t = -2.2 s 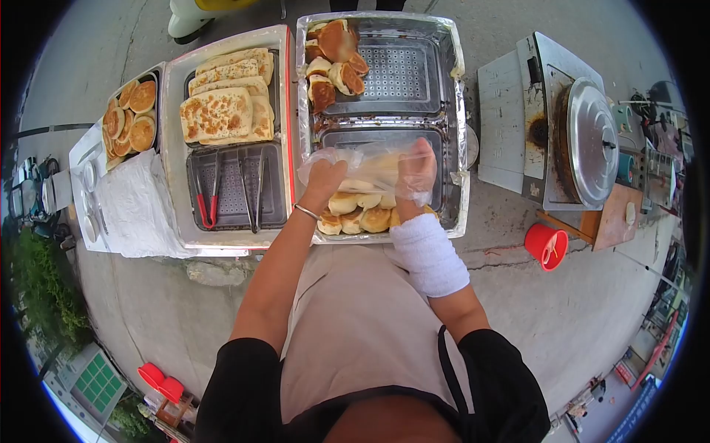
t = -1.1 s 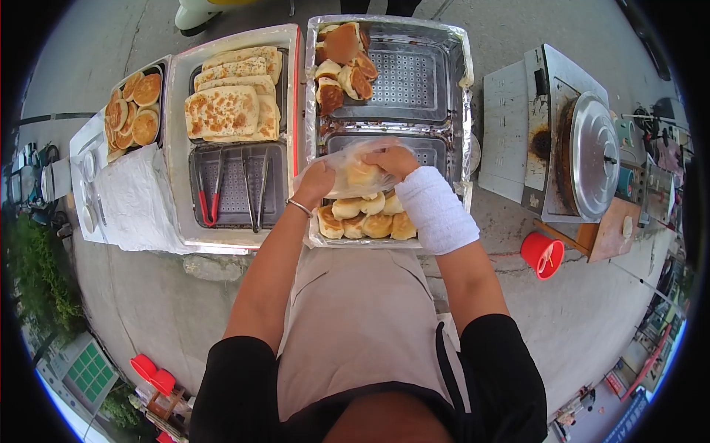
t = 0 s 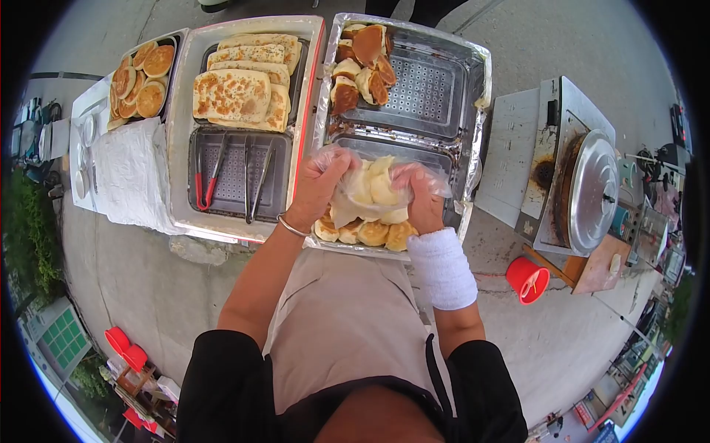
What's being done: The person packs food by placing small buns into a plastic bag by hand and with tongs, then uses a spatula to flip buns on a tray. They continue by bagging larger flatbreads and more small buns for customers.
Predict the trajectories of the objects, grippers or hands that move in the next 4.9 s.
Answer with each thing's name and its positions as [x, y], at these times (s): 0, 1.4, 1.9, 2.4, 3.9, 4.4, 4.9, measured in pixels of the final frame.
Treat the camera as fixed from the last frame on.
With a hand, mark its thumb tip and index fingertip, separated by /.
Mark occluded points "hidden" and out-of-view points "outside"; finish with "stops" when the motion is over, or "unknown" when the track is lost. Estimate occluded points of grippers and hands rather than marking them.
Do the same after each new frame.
clear plastic bag for buns: [375, 188] [185, 181] [206, 173] [220, 175] [228, 173] [236, 176] [243, 173]
plain steel tongs: [257, 181] [257, 197] [263, 185] [288, 229] [337, 181] [409, 233] [377, 214]
clump of pale small buns: [374, 185] [189, 183] [207, 170] [225, 170] [231, 171] [237, 173] [242, 171]
left hand: [345, 156]/[353, 163] [162, 186]/[163, 172] [175, 177]/[177, 162] [182, 170]/[186, 154] [190, 187]/[188, 172] stops
right hand: [413, 175]/[393, 181] [254, 209]/[262, 210] [252, 188]/[263, 194] [294, 244]/[293, 247] [356, 211]/[352, 183] [430, 258]/[426, 227] [405, 232]/[396, 210]

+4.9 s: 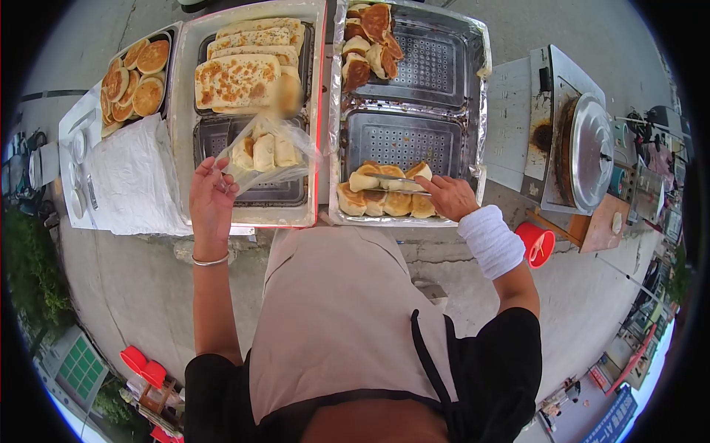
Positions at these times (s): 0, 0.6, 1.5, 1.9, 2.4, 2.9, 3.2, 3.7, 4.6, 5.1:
clear plastic bag for buns: [270, 152] [255, 156] [237, 166] [253, 156] [261, 151] [254, 156] [244, 162] [243, 162] [248, 150] [250, 150]
plain steel tongs: [399, 184] [353, 158] [271, 73] [323, 77] [393, 63] [381, 57] [264, 135] [280, 125] [409, 26] [404, 24]
clump of pale small buns: [264, 152] [253, 157] [247, 154] [269, 149] [281, 144] [268, 150] [257, 155] stops
pair of golden small buns: [375, 177] [324, 157] [245, 166] [251, 166] [253, 163] [251, 165] stops
dark browned bun: [356, 73] [356, 73] [356, 73] [356, 73] [356, 73] [339, 74] [266, 148] [286, 151] [289, 131] [288, 129]
left hand: [213, 171]/[212, 159] [214, 184]/[222, 178] [208, 194]/[219, 189] [205, 181]/[213, 170] [206, 176]/[217, 165] [215, 181]/[221, 168] [217, 181]/[223, 168] [201, 178]/[211, 163] stops
right hand: [431, 198]/[420, 176] [392, 175]/[383, 152] [264, 133]/[275, 121] [328, 125]/[339, 120] [414, 75]/[412, 53] [427, 61]/[415, 42] [318, 101]/[306, 94] [316, 113]/[311, 101] [421, 44]/[421, 48] [423, 45]/[427, 47]

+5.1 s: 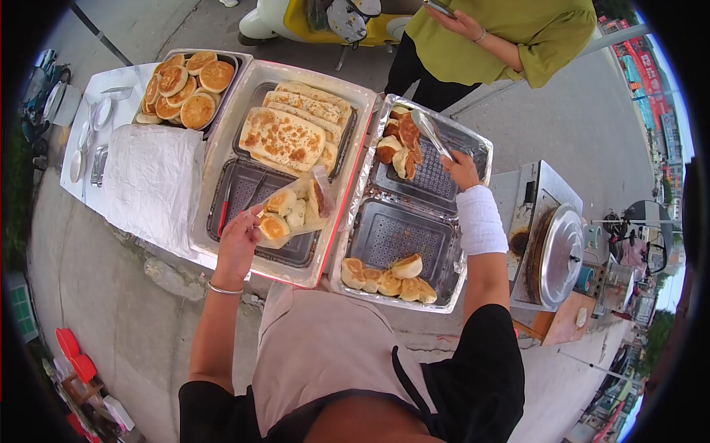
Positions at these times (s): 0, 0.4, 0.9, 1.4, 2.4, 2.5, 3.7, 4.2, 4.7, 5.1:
clear plastic bag for buns: [295, 207] [296, 207] [292, 209] [284, 212] [243, 249] [223, 255] [131, 348] [85, 258] [91, 227] [73, 254]
plain steel tongs: [434, 137] [421, 141] [384, 165] [315, 214] [319, 207] [351, 215] [301, 247] [290, 242] [292, 240] [296, 240]
dark browned bun: [408, 131] [408, 134] [362, 152] [293, 220] [254, 238] [236, 243] [147, 319] [110, 245] [114, 213] [98, 240]
left hand: [249, 213]/[258, 207] [251, 214]/[260, 208] [249, 216]/[258, 208] [250, 214]/[260, 207] [212, 223]/[221, 240] [193, 229]/[197, 250] [89, 329]/[98, 339] [62, 242]/[67, 252] [60, 209]/[64, 216] [55, 247]/[58, 255]
right hand: [444, 158]/[446, 160] [431, 162]/[433, 158] [399, 190]/[398, 176] [345, 219]/[337, 199] [294, 270]/[302, 252] [334, 274]/[344, 261] [306, 278]/[309, 252] [287, 278]/[304, 253] [286, 272]/[305, 256] [290, 268]/[300, 258]

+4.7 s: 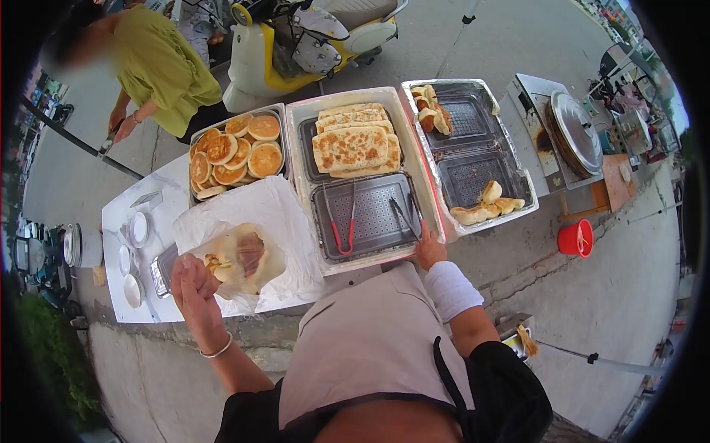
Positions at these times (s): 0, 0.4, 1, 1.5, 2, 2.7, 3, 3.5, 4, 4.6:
clear plastic bag for buns: [244, 261] [231, 300] outside outside outside outside outside [329, 433] [311, 401] [325, 422]
plain steel tongs: [407, 216] [411, 213] [343, 225] [336, 227] [337, 224] [336, 229] [337, 230] [337, 236] [341, 239] [340, 242]
dark browned bun: [251, 254] [242, 288] outside outside outside outside outside [322, 428] [307, 398] [320, 415]
left hand: [186, 262]/[195, 268] [191, 311]/[200, 318] outside outside outside outside outside outside outside outside
right hand: [417, 245]/[425, 220] [419, 238]/[421, 227] [357, 258]/[361, 256] [353, 256]/[357, 253] [354, 253]/[359, 248] [349, 267]/[353, 262] [348, 266]/[353, 262] [360, 260]/[363, 252] stops

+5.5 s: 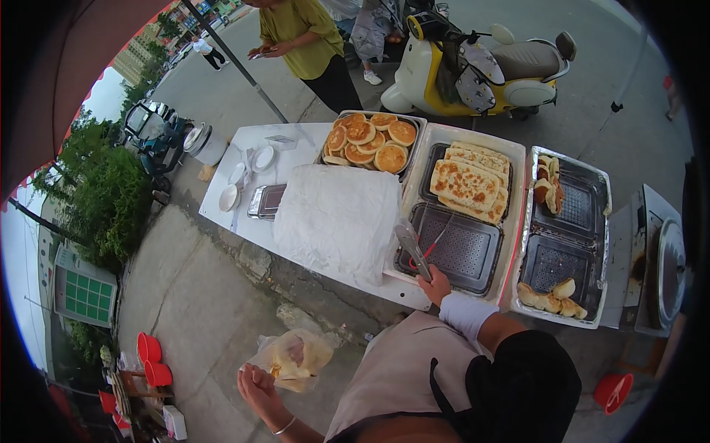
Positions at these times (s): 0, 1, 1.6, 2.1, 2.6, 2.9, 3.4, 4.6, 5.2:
clear plastic bag for buns: [294, 358] [297, 353] [306, 280] [335, 225] [412, 200] [431, 211] [450, 225] [459, 252] [456, 260]
plain steel tongs: [414, 250] [428, 239] [478, 257] [477, 268] [466, 266] [464, 273] [464, 273] [474, 284] [473, 292]
dark browned bun: [295, 352] [300, 345] [319, 269] [338, 202] [392, 167] hidden hidden hidden hidden
left hand: [242, 367]/[250, 375] [245, 356]/[255, 363] [258, 267]/[265, 273] [300, 179]/[299, 188] [367, 146]/[372, 148] [405, 153]/[405, 157] [442, 176]/[438, 179] [469, 249]/[472, 251] [475, 236]/[477, 241]
right hand: [418, 277]/[426, 273] [424, 269]/[428, 271] [470, 283]/[470, 288] [468, 292]/[480, 283] [445, 291]/[467, 285] [446, 312]/[465, 308] [438, 328]/[454, 326] [460, 297]/[476, 296] [454, 309]/[475, 311]

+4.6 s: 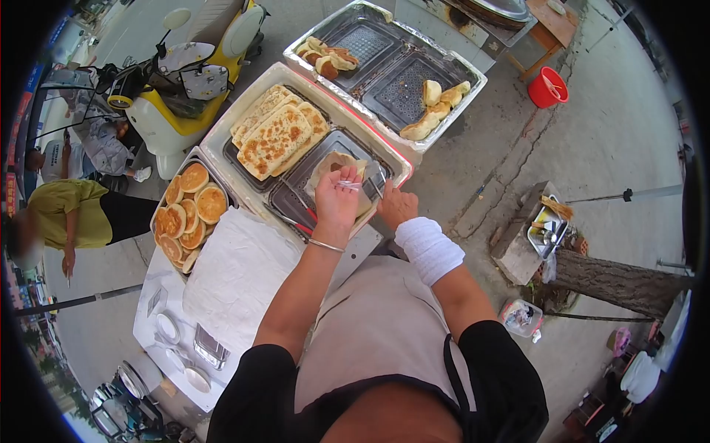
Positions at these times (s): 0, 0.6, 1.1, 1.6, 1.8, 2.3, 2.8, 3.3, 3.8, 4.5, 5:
clear plastic bag for buns: [336, 181] [343, 186] [329, 185] [308, 173] [310, 173] [316, 178] [322, 169] stops
empty translucent plastic bag: hidden hidden hidden hidden hidden hidden hidden [579, 274] [424, 229] [380, 165] [369, 153]
left hand: [336, 171]/[341, 169] [327, 158]/[333, 158] [316, 145]/[326, 147] [328, 148]/[330, 148] [338, 176]/[330, 164] [440, 182]/[432, 181] [617, 268]/[614, 245] [557, 262]/[556, 256] [366, 245]/[381, 253] [334, 204]/[329, 192] [329, 202]/[309, 204]
right hand: [382, 200]/[389, 184] [392, 213]/[405, 192] [465, 273]/[474, 263] [611, 342]/[612, 340] unknown

